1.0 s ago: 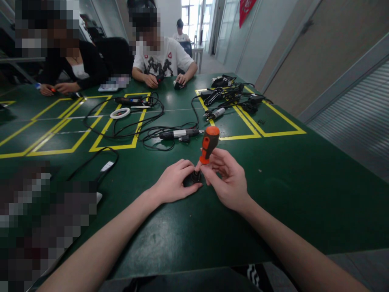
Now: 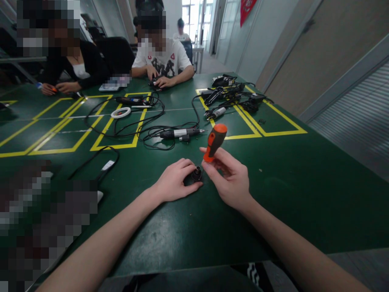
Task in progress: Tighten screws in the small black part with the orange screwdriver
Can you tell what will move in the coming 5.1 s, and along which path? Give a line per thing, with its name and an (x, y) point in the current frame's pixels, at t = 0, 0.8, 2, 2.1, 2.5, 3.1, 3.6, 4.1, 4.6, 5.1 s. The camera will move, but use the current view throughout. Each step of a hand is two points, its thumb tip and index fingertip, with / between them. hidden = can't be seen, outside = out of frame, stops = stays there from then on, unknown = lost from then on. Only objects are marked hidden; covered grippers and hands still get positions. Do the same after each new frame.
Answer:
orange and black screwdriver: (212, 148) (220, 152) (209, 151) (210, 148) (216, 149) (208, 148) (211, 150) (211, 149) (207, 152) (208, 156)
right hand: (202, 164)/(198, 154) (200, 166)/(208, 156) (199, 165)/(206, 150) (201, 163)/(207, 149) (199, 163)/(211, 159) (198, 164)/(197, 159) (198, 165)/(206, 157) (201, 164)/(196, 165) (200, 166)/(201, 152) (195, 169)/(201, 168)

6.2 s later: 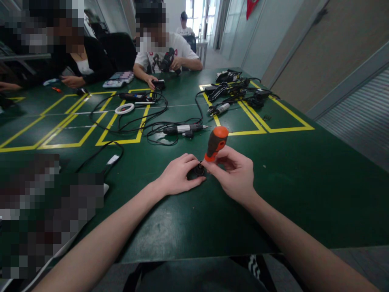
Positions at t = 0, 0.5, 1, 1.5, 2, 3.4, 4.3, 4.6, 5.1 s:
orange and black screwdriver: (213, 148) (216, 143) (219, 138) (201, 149) (192, 157) (207, 145) (223, 142) (217, 140) (210, 143)
small black part: (196, 172) (196, 172) (195, 170) (188, 170) (188, 171) (188, 164) (194, 167) stops
left hand: (204, 178)/(203, 170) (204, 178)/(199, 174) (201, 174)/(187, 179) (191, 162)/(182, 172) (191, 167)/(180, 175) (197, 175)/(195, 164) (202, 176)/(202, 171) (201, 176)/(203, 170) (201, 175)/(204, 168)
right hand: (200, 161)/(205, 162) (206, 159)/(201, 162) (208, 155)/(209, 157) (195, 169)/(201, 168) (197, 170)/(201, 172) (198, 157)/(203, 164) (205, 153)/(204, 159) (204, 156)/(196, 156) (202, 159)/(192, 157)

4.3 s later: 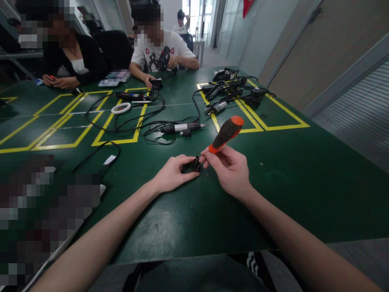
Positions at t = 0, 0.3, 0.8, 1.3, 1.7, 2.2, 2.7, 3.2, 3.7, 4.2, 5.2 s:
orange and black screwdriver: (220, 140) (214, 139) (207, 142) (207, 139) (203, 140) (198, 135) (191, 131) (191, 133) (193, 135) (200, 132) (208, 135)
small black part: (191, 166) (191, 166) (191, 167) (194, 166) (197, 168) (200, 166) (197, 165) (198, 166) (198, 166) (196, 168) (190, 165)
left hand: (200, 175)/(199, 170) (199, 175)/(201, 169) (198, 174)/(202, 167) (194, 165)/(198, 146) (203, 155)/(200, 110) (203, 145)/(211, 111) (204, 137)/(200, 127) (201, 132)/(210, 127) (199, 144)/(203, 131) (208, 134)/(210, 125) (195, 173)/(198, 146)
right hand: (202, 152)/(202, 158) (201, 155)/(193, 156) (199, 158)/(190, 156) (201, 156)/(195, 152) (199, 156)/(193, 160) (194, 172)/(185, 162) (193, 173)/(184, 158) (192, 172)/(184, 159) (196, 174)/(186, 161) (193, 159)/(193, 148) (198, 148)/(204, 106)

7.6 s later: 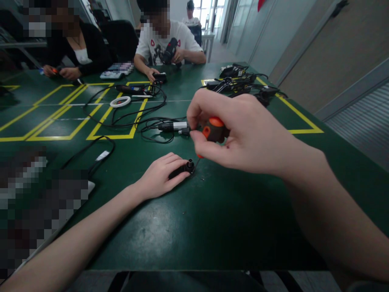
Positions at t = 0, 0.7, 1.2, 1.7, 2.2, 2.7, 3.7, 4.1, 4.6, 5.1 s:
right hand: (191, 135)/(194, 133) (184, 129)/(202, 132) (184, 129)/(200, 131) (188, 128)/(201, 134) (189, 129)/(195, 134) (185, 129)/(197, 136) (193, 136)/(193, 132) (187, 136)/(193, 133) (190, 136)/(197, 131) (192, 141)/(185, 127)

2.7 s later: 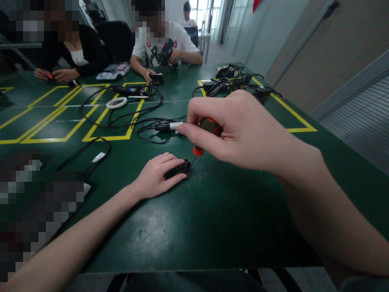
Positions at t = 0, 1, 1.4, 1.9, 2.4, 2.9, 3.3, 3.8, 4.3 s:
orange and black screwdriver: (204, 137) (200, 136) (200, 136) (202, 133) (197, 134) (199, 133) (199, 140) (195, 134) (197, 134)
right hand: (179, 130)/(192, 136) (187, 136)/(188, 132) (181, 136)/(188, 133) (185, 136)/(192, 131) (187, 142)/(180, 127) (186, 129)/(185, 129) (174, 135)/(169, 116) (188, 98)/(195, 128) (188, 85)/(201, 126)

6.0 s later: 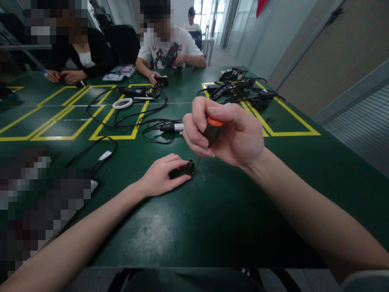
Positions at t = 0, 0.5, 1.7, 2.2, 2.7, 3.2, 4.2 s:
left hand: (190, 176)/(191, 169) (191, 177)/(184, 173) (183, 170)/(186, 169) (184, 170)/(187, 169) (185, 171)/(188, 169) (185, 174)/(185, 172) (187, 181)/(188, 172)
right hand: (201, 98)/(208, 128) (210, 103)/(209, 126) (199, 82)/(203, 133) (217, 81)/(202, 123) (214, 72)/(200, 134) (198, 77)/(199, 131) (199, 85)/(202, 120)

